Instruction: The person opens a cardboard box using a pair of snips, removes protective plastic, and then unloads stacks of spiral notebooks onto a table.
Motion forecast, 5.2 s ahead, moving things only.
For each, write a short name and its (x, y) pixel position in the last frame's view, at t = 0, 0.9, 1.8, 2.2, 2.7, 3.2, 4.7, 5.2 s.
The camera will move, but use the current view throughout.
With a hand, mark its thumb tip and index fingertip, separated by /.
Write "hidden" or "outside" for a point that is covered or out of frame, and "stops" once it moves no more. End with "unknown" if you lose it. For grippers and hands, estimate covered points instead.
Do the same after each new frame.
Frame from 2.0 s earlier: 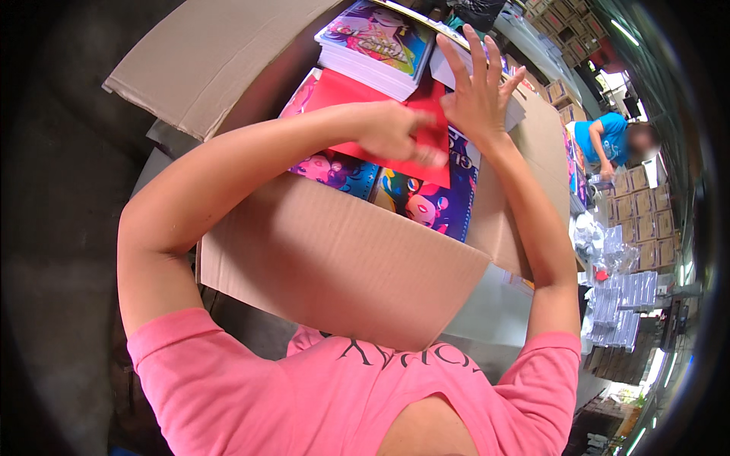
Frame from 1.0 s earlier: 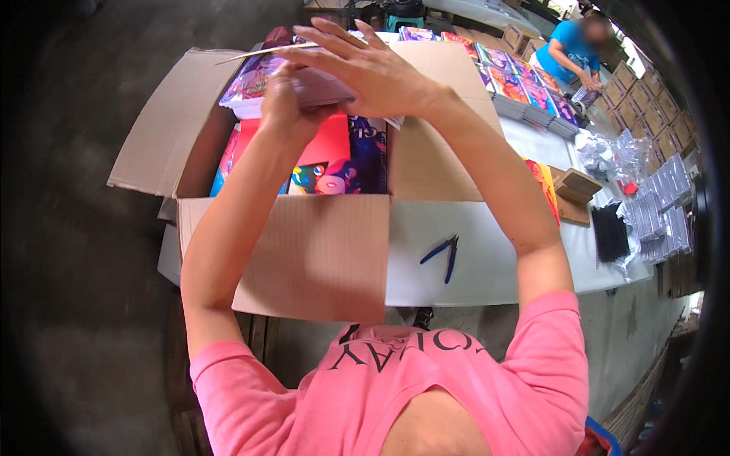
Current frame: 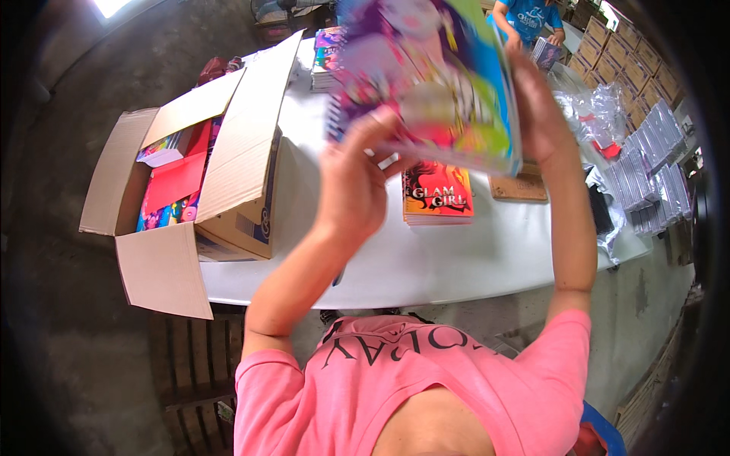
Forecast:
stack of notebooks with green and purple cover: (424, 80) (443, 170) (438, 181) stops
stack of notebooks with green and purple cover: (167, 148) (167, 148) (176, 139) (177, 139) (116, 148) (307, 93) (454, 154) (440, 169)
left hand: (376, 120)/(388, 112) (141, 228)/(136, 179) (143, 123)/(157, 122) (154, 124)/(166, 122) (101, 156)/(107, 142) (270, 129)/(254, 88) (426, 156)/(396, 141) (131, 207)/(116, 181)
right hand: (514, 44)/(476, 40) (467, 163)/(471, 141) (451, 174)/(472, 144) (453, 172)/(485, 148) (441, 167)/(482, 141) (487, 37)/(411, 42) (495, 118)/(506, 104) (412, 167)/(412, 110)

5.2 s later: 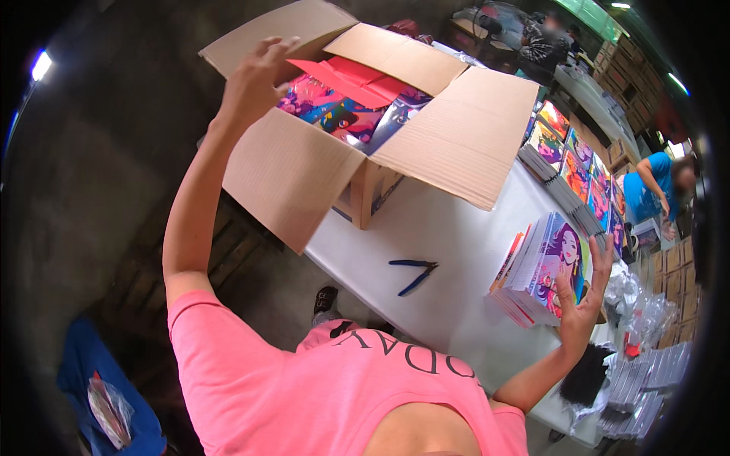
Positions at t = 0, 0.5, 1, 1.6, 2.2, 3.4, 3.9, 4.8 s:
red paper sheet: (348, 80) (353, 22) (194, 85) (280, 137) (284, 136) (230, 105) stops
open cardboard box: (351, 135) (351, 135) (351, 135) (351, 135) (351, 135) (333, 134) (341, 131) (342, 143)
left hand: (293, 80)/(303, 45) (315, 16)/(321, 8) (176, 113)/(174, 112) (262, 153)/(239, 142) (294, 131)/(286, 112) (222, 53)/(234, 30) (318, 91)/(311, 109) (313, 65)/(323, 84)
right hand: (564, 274)/(593, 240) (452, 243)/(497, 190) (463, 193)/(499, 154) (466, 210)/(509, 178) (449, 199)/(493, 174) (438, 201)/(479, 177) (394, 216)/(439, 200) (402, 221)/(437, 205)

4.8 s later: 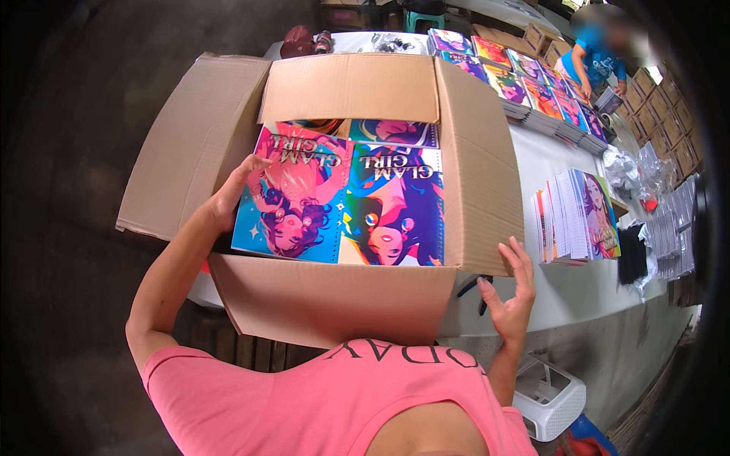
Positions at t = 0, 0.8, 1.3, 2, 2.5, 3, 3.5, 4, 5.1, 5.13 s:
stack of notebooks with pink and blue cover: (293, 194) (298, 201) (303, 199) (269, 165) (219, 143) hidden hidden hidden (638, 211) (636, 208)
loose pink and blue notebook cover: hidden hidden hidden hidden hidden (216, 179) (318, 177) (305, 208) stops
open cardboard box: (342, 217) (341, 219) (346, 219) (336, 233) (350, 220) stops
left hand: (264, 156)/(285, 168) (264, 176)/(282, 193) (278, 181)/(290, 189) (215, 154)/(235, 156) (139, 182)/(163, 150) unknown
right hand: (480, 283)/(503, 248) (490, 276)/(506, 251) (498, 279)/(513, 253) (500, 281)/(512, 249) (485, 70)/(441, 65) (166, 153)/(171, 143) (363, 166)/(344, 150) (299, 157)/(298, 139) (649, 207)/(638, 205) (646, 204)/(635, 202)

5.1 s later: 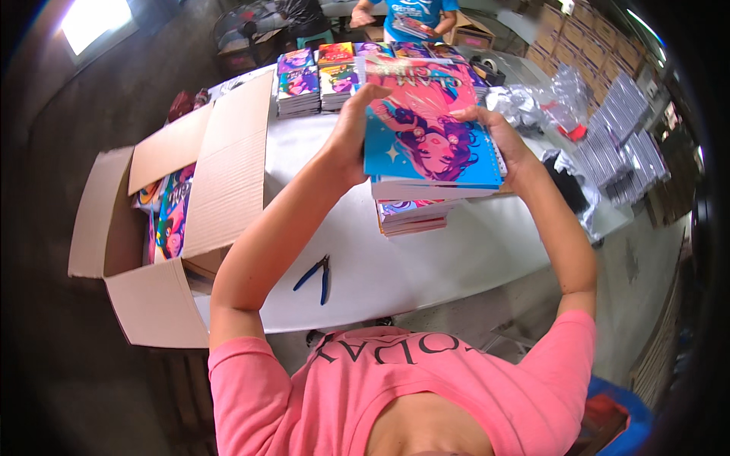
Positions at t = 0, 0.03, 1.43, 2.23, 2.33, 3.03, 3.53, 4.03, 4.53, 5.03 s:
stack of notebooks with pink and blue cover: (429, 128) (430, 126) (401, 138) stops
loose pink and blue notebook cover: (147, 244) (147, 244) (147, 244) (168, 254) (169, 255) (157, 271) (156, 257) (167, 254) (170, 258) (100, 229)
stack of notebooks with pink and blue cover: hidden hidden hidden (166, 257) (166, 258) (155, 271) (154, 257) (163, 253) (165, 257) (96, 230)
open cardboard box: (171, 234) (171, 234) (171, 234) (171, 234) (171, 234) (173, 223) (167, 223) (161, 229) (157, 232) (154, 242)
left hand: (391, 92)/(409, 108) (393, 93)/(410, 108) (128, 208)/(128, 204) (165, 249)/(155, 258) (162, 253)/(160, 262) (156, 234)/(175, 239) (148, 233)/(165, 248) (153, 232)/(164, 240) (163, 240)/(169, 248) (90, 227)/(93, 220)
right hand: (459, 113)/(444, 122) (457, 112)/(442, 121) (516, 171)/(517, 126) (205, 245)/(193, 215) (210, 249)/(197, 218) (203, 258)/(200, 244) (213, 247)/(210, 239) (225, 239)/(223, 230) stops

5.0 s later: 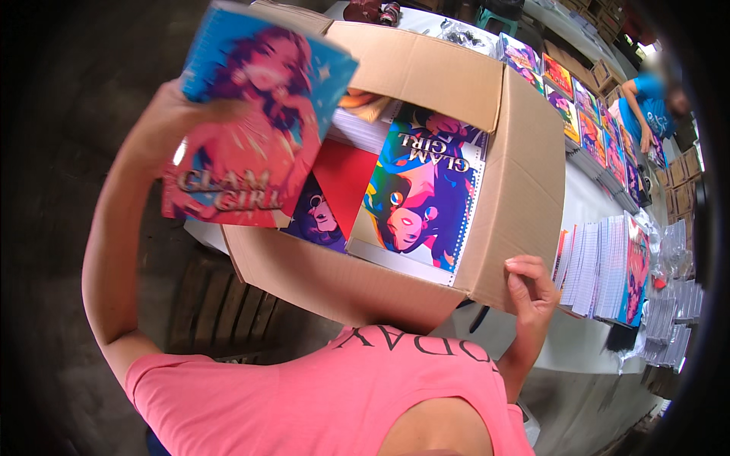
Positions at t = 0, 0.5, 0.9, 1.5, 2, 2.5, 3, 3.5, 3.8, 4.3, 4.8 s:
loose pink and blue notebook cover: (253, 117) (642, 203) (660, 287) (647, 278) stops
stack of notebooks with pink and blue cover: (253, 120) (653, 224) (658, 291) (638, 273) stops
open cardboard box: (371, 199) (410, 224) (410, 224) (410, 224) (410, 224) (388, 210) (382, 216) (379, 211) (422, 224) stops
left hand: (241, 109)/(245, 93) (653, 75)/(638, 79) (679, 259)/(668, 257) (639, 190)/(627, 169) (406, 178)/(391, 191) (367, 140)/(382, 191) (379, 136)/(408, 184) (397, 183)/(403, 190) (378, 182)/(375, 170) (385, 176)/(398, 190) (376, 182)/(378, 166)
right hand: (511, 278)/(511, 269) (694, 276)/(676, 209) (681, 278)/(674, 266) (677, 291)/(683, 275) (551, 346)/(579, 283) (491, 313)/(513, 251) (491, 309)/(506, 261) (505, 298)/(515, 259) (533, 206)/(512, 186) (431, 181)/(443, 205) (426, 186)/(416, 202)

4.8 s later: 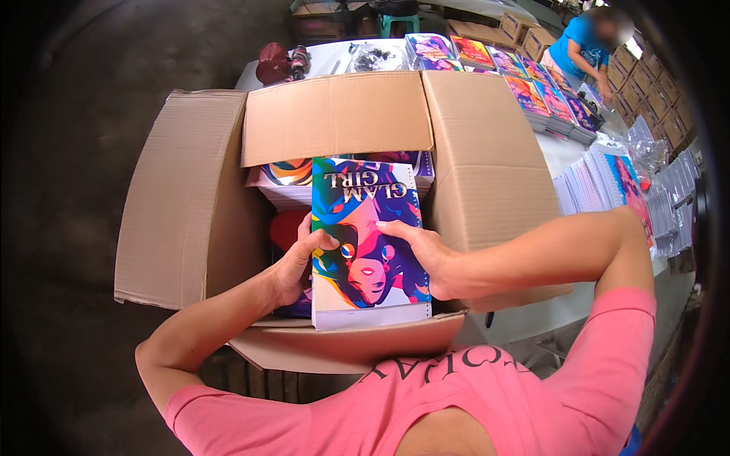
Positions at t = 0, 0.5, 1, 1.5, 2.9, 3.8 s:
stack of notebooks with dark multicolored cover: (368, 239) (363, 230) (523, 240) hidden (689, 216) (653, 179)
left hand: (333, 244)/(333, 224) (331, 253)/(289, 184) (316, 184)/(348, 98) unknown
right hand: (381, 228)/(380, 243) (397, 233)/(385, 227) (520, 146)/(460, 139) unknown

